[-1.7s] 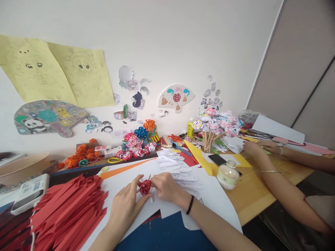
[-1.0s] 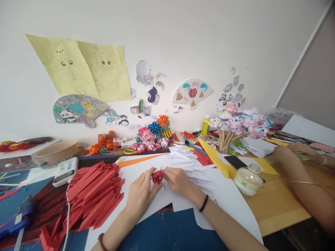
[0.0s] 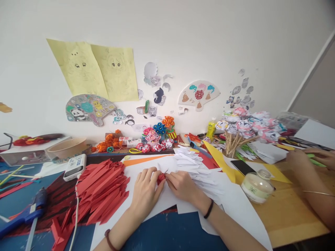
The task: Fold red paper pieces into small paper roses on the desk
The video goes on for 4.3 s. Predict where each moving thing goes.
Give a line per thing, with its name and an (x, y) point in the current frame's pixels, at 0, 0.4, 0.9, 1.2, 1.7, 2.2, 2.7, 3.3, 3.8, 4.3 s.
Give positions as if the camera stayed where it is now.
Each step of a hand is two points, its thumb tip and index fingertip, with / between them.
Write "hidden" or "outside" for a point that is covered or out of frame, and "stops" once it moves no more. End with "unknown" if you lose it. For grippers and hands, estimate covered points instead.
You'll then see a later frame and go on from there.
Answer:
right hand: (168, 179)/(166, 179) (165, 180)/(167, 181) (165, 182)/(168, 188) (165, 182)/(168, 188) (166, 180)/(167, 188) (167, 180)/(168, 186) (166, 181)/(169, 188) stops

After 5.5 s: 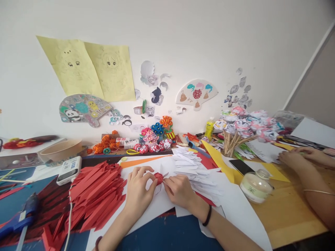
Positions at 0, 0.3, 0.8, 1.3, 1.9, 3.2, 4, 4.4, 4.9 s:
left hand: (155, 178)/(156, 182) (155, 178)/(156, 183) (156, 178)/(157, 182) (157, 181)/(155, 186) (162, 183)/(162, 179) (157, 178)/(156, 184) (161, 184)/(159, 191) (160, 184)/(160, 177) (160, 183)/(158, 180)
right hand: (166, 183)/(168, 189) (167, 182)/(169, 188) (167, 181)/(169, 186) (170, 175)/(169, 179) (171, 177)/(165, 180) (165, 183)/(168, 190) (169, 174)/(166, 178) (171, 176)/(168, 182) (172, 177)/(170, 185)

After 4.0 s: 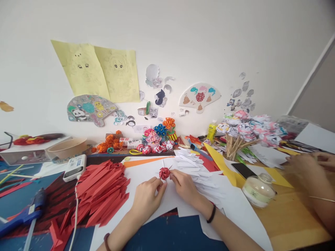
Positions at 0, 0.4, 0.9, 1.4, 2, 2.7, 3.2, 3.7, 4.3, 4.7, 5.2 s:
red and white paper rose: (164, 174) (165, 177) (165, 177) (166, 180) (164, 180) (163, 181) (162, 184) (160, 185) (162, 179) (160, 180) (161, 185)
left hand: (164, 183)/(161, 191) (163, 183)/(163, 177) (163, 182)/(161, 180) (165, 185)/(165, 184) (165, 185)/(164, 182) (163, 183)/(162, 188) (160, 182)/(164, 186) (154, 177)/(153, 181) (155, 176)/(154, 180) (155, 173)/(156, 174) (158, 175)/(160, 178)
right hand: (171, 174)/(169, 178) (174, 177)/(171, 182) (175, 177)/(172, 185) (172, 177)/(169, 183) (171, 177)/(169, 182) (171, 177)/(168, 171) (164, 186)/(164, 182) (163, 193)/(172, 195) (169, 183)/(171, 189) (168, 182)/(167, 185) (167, 178)/(166, 176)

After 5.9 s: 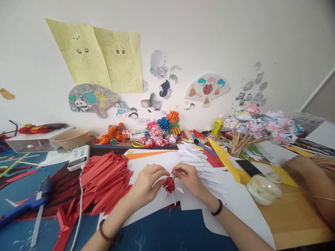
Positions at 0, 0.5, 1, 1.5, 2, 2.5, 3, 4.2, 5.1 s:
left hand: (166, 179)/(171, 176) (167, 179)/(169, 179) (168, 181)/(169, 182) (168, 185)/(170, 184) (170, 181)/(176, 177) (170, 182)/(173, 182) (167, 186)/(174, 183) (162, 185)/(176, 181) (164, 179)/(176, 174)

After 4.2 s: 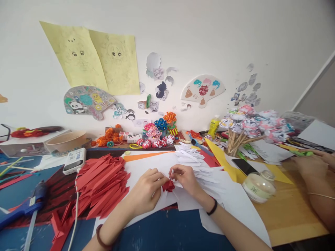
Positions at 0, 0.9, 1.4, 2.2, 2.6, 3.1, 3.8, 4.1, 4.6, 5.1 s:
red and white paper rose: (168, 185) (169, 184) (170, 186) (172, 186) (171, 186) (171, 184) (166, 173) (164, 169) (163, 169) (164, 175)
left hand: (159, 187)/(172, 183) (160, 181)/(172, 175) (164, 184)/(174, 179) (165, 185)/(177, 177) (166, 185)/(175, 180) (166, 184)/(175, 178) (166, 179)/(168, 166) (161, 174)/(159, 169) (159, 175)/(158, 167) (159, 176)/(162, 170)
right hand: (173, 176)/(170, 175) (170, 174)/(169, 174) (169, 174)/(166, 170) (170, 173)/(167, 170) (169, 174)/(166, 171) (170, 173)/(168, 171) (172, 169)/(172, 168) (172, 169)/(173, 168) (171, 171)/(173, 171) (167, 177)/(169, 173)

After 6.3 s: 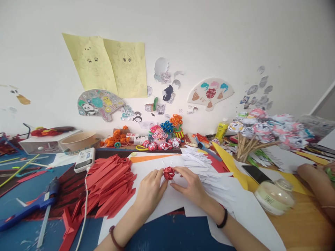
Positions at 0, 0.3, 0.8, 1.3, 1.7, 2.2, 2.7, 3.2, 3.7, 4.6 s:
red and white paper rose: (169, 173) (170, 174) (172, 173) (172, 173) (171, 174) (172, 176) (172, 175) (174, 179) (173, 176) (175, 180)
left hand: (165, 179)/(165, 172) (168, 180)/(166, 176) (169, 180)/(166, 177) (167, 178)/(167, 180) (163, 181)/(163, 188) (163, 185)/(167, 191) (163, 187)/(167, 192) (169, 192)/(173, 197) (166, 189)/(169, 193) (169, 195)/(173, 200)
right hand: (172, 182)/(172, 168) (174, 178)/(172, 170) (175, 177)/(173, 169) (173, 179)/(173, 163) (173, 179)/(175, 177) (174, 176)/(178, 175) (173, 176)/(175, 179) (176, 177)/(177, 182) (174, 178)/(176, 178) (178, 177)/(179, 180)

